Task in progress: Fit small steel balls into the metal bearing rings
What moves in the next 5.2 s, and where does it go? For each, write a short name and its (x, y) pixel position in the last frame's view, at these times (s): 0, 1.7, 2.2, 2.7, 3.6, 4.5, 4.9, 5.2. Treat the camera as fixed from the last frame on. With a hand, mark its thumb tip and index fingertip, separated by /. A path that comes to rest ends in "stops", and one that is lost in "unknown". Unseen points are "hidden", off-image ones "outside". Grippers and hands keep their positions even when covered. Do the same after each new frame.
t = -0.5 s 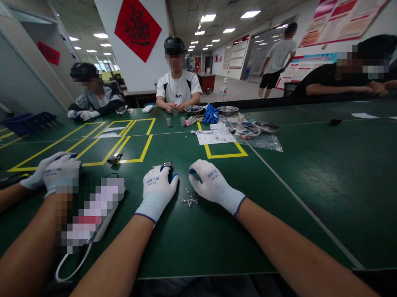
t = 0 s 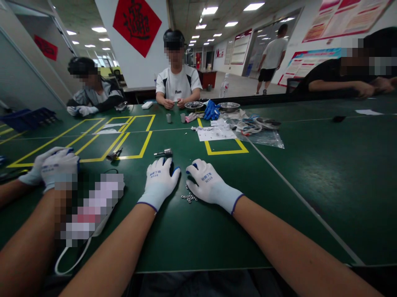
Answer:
metal bearing housing with stem: (114, 156) (114, 156) (113, 150) (113, 144) (203, 165) (198, 169) (198, 169) (198, 172)
left hand: (178, 168)/(170, 160) (164, 135)/(157, 136) unknown
right hand: (186, 180)/(187, 174) (195, 171)/(186, 170) unknown

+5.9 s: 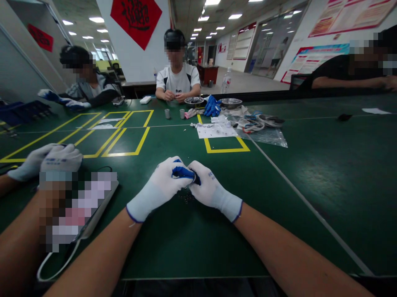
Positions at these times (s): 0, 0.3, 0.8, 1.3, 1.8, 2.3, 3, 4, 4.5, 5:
metal bearing housing with stem: (194, 177) (194, 177) (192, 173) (197, 169) (196, 170) (194, 176) (194, 177) (203, 162) (204, 162) (198, 167)
left hand: (193, 179)/(189, 182) (194, 180)/(191, 180) (184, 168)/(183, 166) (185, 185)/(188, 181) (189, 173)/(190, 167) (192, 179)/(193, 180) (192, 177)/(188, 171) (189, 189)/(194, 186) (179, 201)/(183, 189) (185, 179)/(185, 177)
right hand: (187, 181)/(188, 179) (187, 180)/(189, 180) (189, 177)/(189, 175) (193, 175)/(193, 172) (192, 177)/(191, 172) (185, 179)/(189, 178) (188, 180)/(188, 178) (198, 168)/(199, 162) (198, 168)/(199, 161) (193, 171)/(192, 167)

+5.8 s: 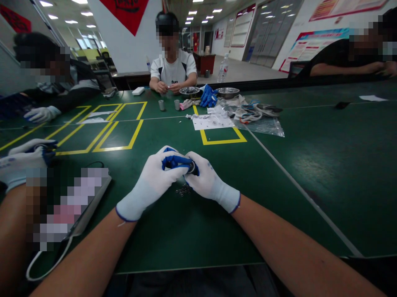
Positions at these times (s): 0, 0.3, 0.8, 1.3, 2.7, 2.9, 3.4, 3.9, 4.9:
metal bearing housing with stem: (191, 167) (190, 166) (191, 167) (190, 167) (175, 150) (180, 152) (186, 150) (188, 143) (189, 144)
left hand: (189, 168)/(187, 166) (189, 168)/(186, 170) (188, 168)/(185, 168) (188, 167)/(186, 167) (177, 154)/(175, 145) (181, 157)/(176, 141) (184, 155)/(187, 142) (187, 147)/(189, 139) (189, 149)/(188, 139)
right hand: (182, 172)/(186, 170) (181, 173)/(184, 170) (182, 173)/(183, 170) (184, 172)/(183, 169) (184, 161)/(180, 150) (185, 159)/(182, 160) (188, 157)/(186, 158) (188, 150)/(187, 152) (190, 151)/(192, 148)

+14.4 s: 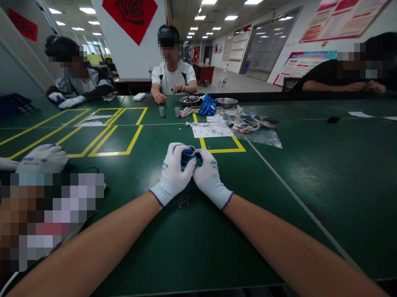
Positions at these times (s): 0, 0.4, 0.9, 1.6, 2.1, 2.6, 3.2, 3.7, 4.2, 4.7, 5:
metal bearing housing with stem: (191, 153) (191, 153) (191, 153) (190, 153) (185, 158) (184, 164) stops
left hand: (191, 159)/(191, 152) (191, 158)/(191, 152) (190, 158)/(191, 152) (190, 157)/(191, 151) (182, 154)/(183, 154) (183, 163)/(183, 161) (180, 159)/(181, 161) (181, 159)/(180, 163) (181, 160)/(181, 164) (182, 160)/(181, 165) (183, 160)/(182, 161)
right hand: (192, 160)/(190, 154) (192, 160)/(188, 155) (191, 160)/(187, 155) (191, 160)/(189, 154) (186, 162)/(184, 164) (186, 168)/(186, 175) (186, 166)/(184, 173) (186, 165)/(186, 174) (186, 165)/(187, 176) (187, 165)/(187, 176) (188, 165)/(187, 172)

